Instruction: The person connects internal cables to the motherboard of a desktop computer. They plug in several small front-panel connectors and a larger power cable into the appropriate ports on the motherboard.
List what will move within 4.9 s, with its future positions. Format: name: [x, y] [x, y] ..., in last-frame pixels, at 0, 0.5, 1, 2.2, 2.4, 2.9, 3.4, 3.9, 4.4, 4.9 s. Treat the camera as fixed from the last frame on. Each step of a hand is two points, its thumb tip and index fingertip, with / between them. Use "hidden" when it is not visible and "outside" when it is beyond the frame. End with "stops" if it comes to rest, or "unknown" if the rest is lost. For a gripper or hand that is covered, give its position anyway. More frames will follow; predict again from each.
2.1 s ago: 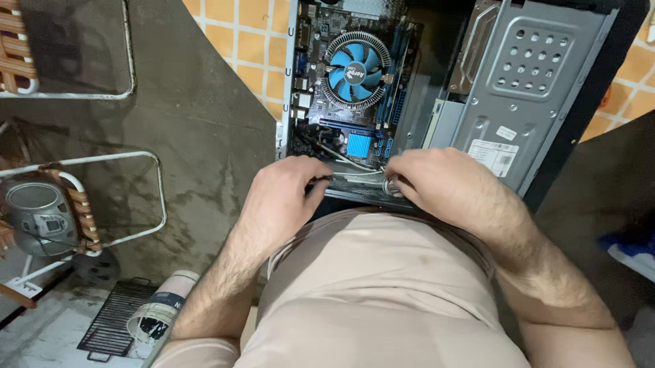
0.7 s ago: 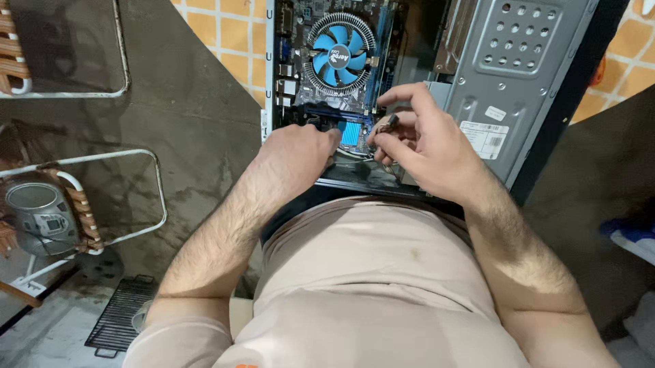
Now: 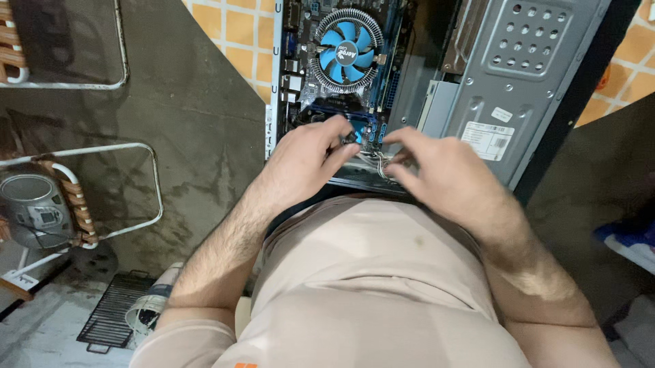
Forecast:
bunch of front-panel wires with black connectors: [366, 153] [358, 155] [352, 195] [337, 201] [332, 200] [345, 204] [347, 205] stops
gray cable with colored wires and black plug: [336, 156] [336, 156] [336, 156] [336, 156] [336, 156] [336, 156] [307, 133] [322, 148] [325, 163] [320, 157]
left hand: [351, 147]/[349, 136] [356, 162]/[360, 157] [352, 209]/[348, 202] [326, 216]/[325, 199] [324, 210]/[324, 201] [346, 213]/[346, 213] stops
right hand: [395, 167]/[386, 142] [363, 164]/[354, 143] [379, 198]/[368, 196] [389, 197]/[372, 184] [372, 204]/[358, 193] [351, 212]/[340, 202] [326, 137]/[334, 136] [337, 155]/[342, 151] [347, 157]/[342, 163] [328, 156]/[329, 156]

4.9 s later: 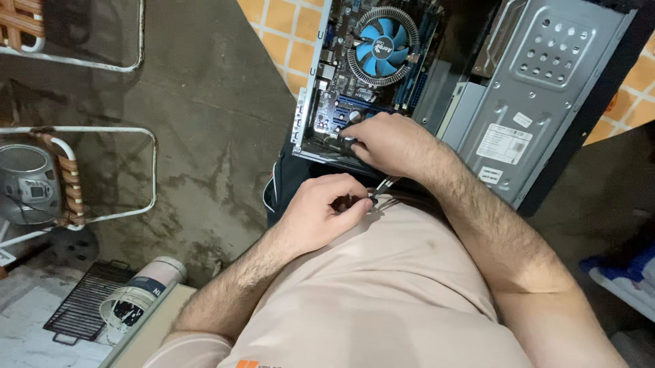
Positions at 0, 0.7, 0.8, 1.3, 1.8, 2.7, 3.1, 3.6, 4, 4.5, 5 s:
bunch of front-panel wires with black connectors: [377, 191] [379, 188] [378, 189] [370, 196] [377, 195] [375, 180] [379, 163] [377, 166] [378, 196] stops
gray cable with colored wires and black plug: [346, 146] [361, 153] stops
left hand: [366, 200]/[368, 202] [366, 199]/[368, 202] [367, 200]/[369, 203] [362, 197]/[366, 201] [361, 195]/[364, 188] [361, 185]/[362, 166] [369, 174]/[365, 157] [363, 169]/[368, 151] [359, 203]/[364, 193] [368, 208]/[374, 202] [377, 197]/[337, 157]
right hand: [352, 147]/[352, 147] [409, 137]/[393, 137] [400, 170]/[385, 166] [370, 200]/[375, 196] [374, 195]/[388, 196] [377, 185]/[390, 187] [384, 170]/[385, 176] [385, 174]/[383, 176] [386, 193]/[388, 192] [387, 198]/[382, 194] [384, 196]/[383, 191]

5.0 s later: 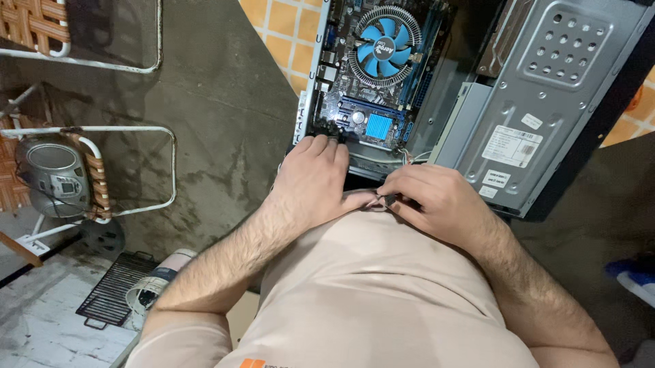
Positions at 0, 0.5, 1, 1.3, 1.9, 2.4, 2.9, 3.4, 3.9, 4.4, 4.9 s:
bunch of front-panel wires with black connectors: [381, 201] [383, 200] [392, 198] [415, 159] [414, 172] [418, 171] [416, 165] [416, 171] [403, 208] [403, 198] [403, 194]
gray cable with colored wires and black plug: [366, 158] [366, 158] [366, 158] [379, 161] [385, 162] [384, 171] [390, 173] [389, 176] [366, 191] [352, 177] [358, 191]
left hand: [378, 199]/[338, 158] [351, 191]/[338, 159] [354, 186]/[337, 162] [366, 191]/[352, 157] [376, 173]/[357, 162] [368, 170]/[365, 160] [377, 168]/[382, 161] [378, 173]/[384, 167] [361, 191]/[353, 176] [340, 182]/[335, 176] [354, 202]/[357, 191]
right hand: [384, 198]/[382, 194] [389, 195]/[386, 197] [396, 194]/[390, 190] [420, 164]/[418, 149] [382, 173]/[385, 160] [384, 171]/[388, 166] [387, 171]/[387, 173] [385, 175]/[390, 177] [380, 207]/[383, 204] [379, 199]/[381, 195] [380, 197]/[386, 199]

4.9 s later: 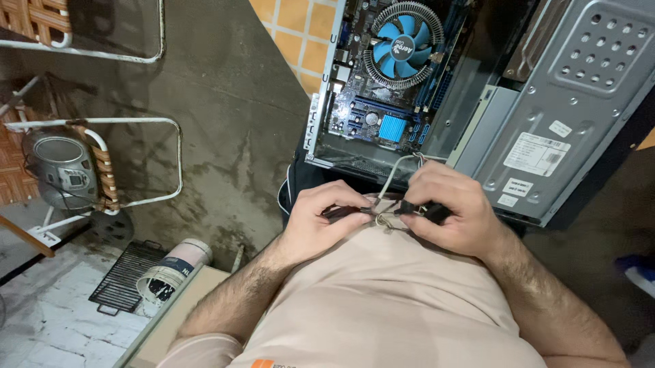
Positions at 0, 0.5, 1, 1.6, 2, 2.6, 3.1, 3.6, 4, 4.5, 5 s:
bunch of front-panel wires with black connectors: [422, 210] [416, 203] [413, 206] [414, 192] [421, 186] [418, 207] [420, 202] [419, 197] [418, 195] [419, 210] [421, 206]
gray cable with colored wires and black plug: [377, 212] [389, 221] [386, 216] [380, 207] [380, 191] [389, 212] stops
left hand: [370, 216]/[373, 205] [379, 229]/[385, 223] [379, 215]/[386, 213] [369, 217]/[377, 191] [363, 195]/[369, 176] [383, 219]/[389, 205] [380, 207]/[385, 201] [380, 207]/[384, 201] [379, 207]/[388, 201] [390, 220]/[395, 206] [385, 218]/[393, 204]
right hand: [397, 212]/[403, 213] [398, 205]/[407, 207] [392, 210]/[402, 214] [395, 198]/[402, 197] [406, 190]/[415, 196] [392, 213]/[403, 213] [390, 210]/[397, 204] [393, 202]/[396, 203] [393, 204]/[397, 202] [392, 215]/[395, 214] [389, 211]/[395, 209]

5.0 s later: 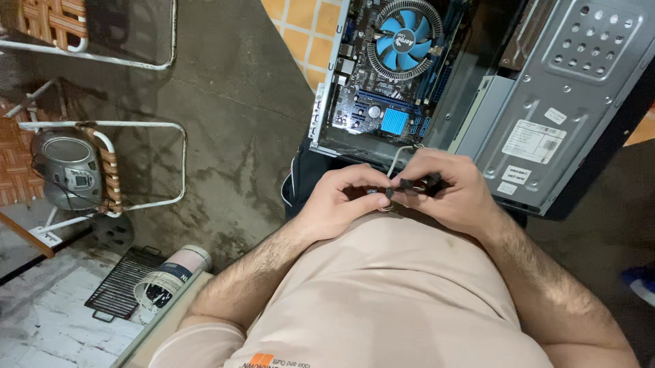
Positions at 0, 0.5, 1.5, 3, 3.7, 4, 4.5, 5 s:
gray cable with colored wires and black plug: [389, 194] [389, 195] [386, 190] [355, 165] [345, 147] [343, 146] [346, 141] [339, 143]
left hand: [387, 199]/[395, 185] [390, 201]/[395, 187] [383, 194]/[391, 181] [351, 162]/[357, 169] [334, 158]/[344, 163] [332, 156]/[343, 157] [335, 162]/[342, 154] [332, 165]/[337, 154]
right hand: [391, 190]/[397, 188] [392, 191]/[400, 194] [388, 183]/[389, 184] [359, 159]/[361, 159] [341, 116]/[347, 120] [337, 117]/[342, 121] [343, 112]/[347, 116] [333, 112]/[339, 121]

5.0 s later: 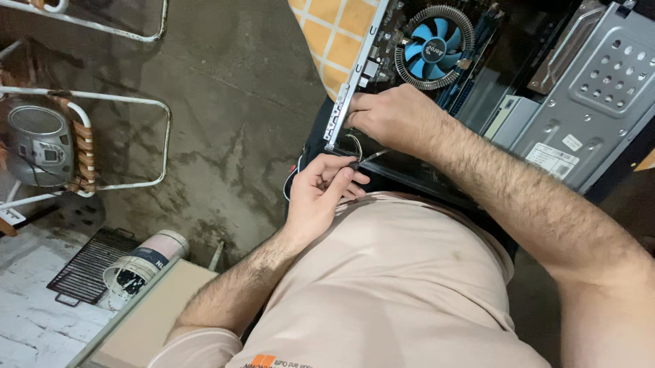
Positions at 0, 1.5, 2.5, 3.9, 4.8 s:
gray cable with colored wires and black plug: [357, 148] [359, 146] [372, 159] [371, 155] [367, 142]
left hand: [349, 171]/[354, 160] [345, 167]/[353, 154] [355, 159]/[355, 146] [364, 162]/[362, 159] [389, 216]/[381, 152]
right hand: [353, 116]/[359, 125] [356, 127]/[367, 128] [369, 145]/[350, 135] [368, 149]/[360, 149] [365, 124]/[366, 127]

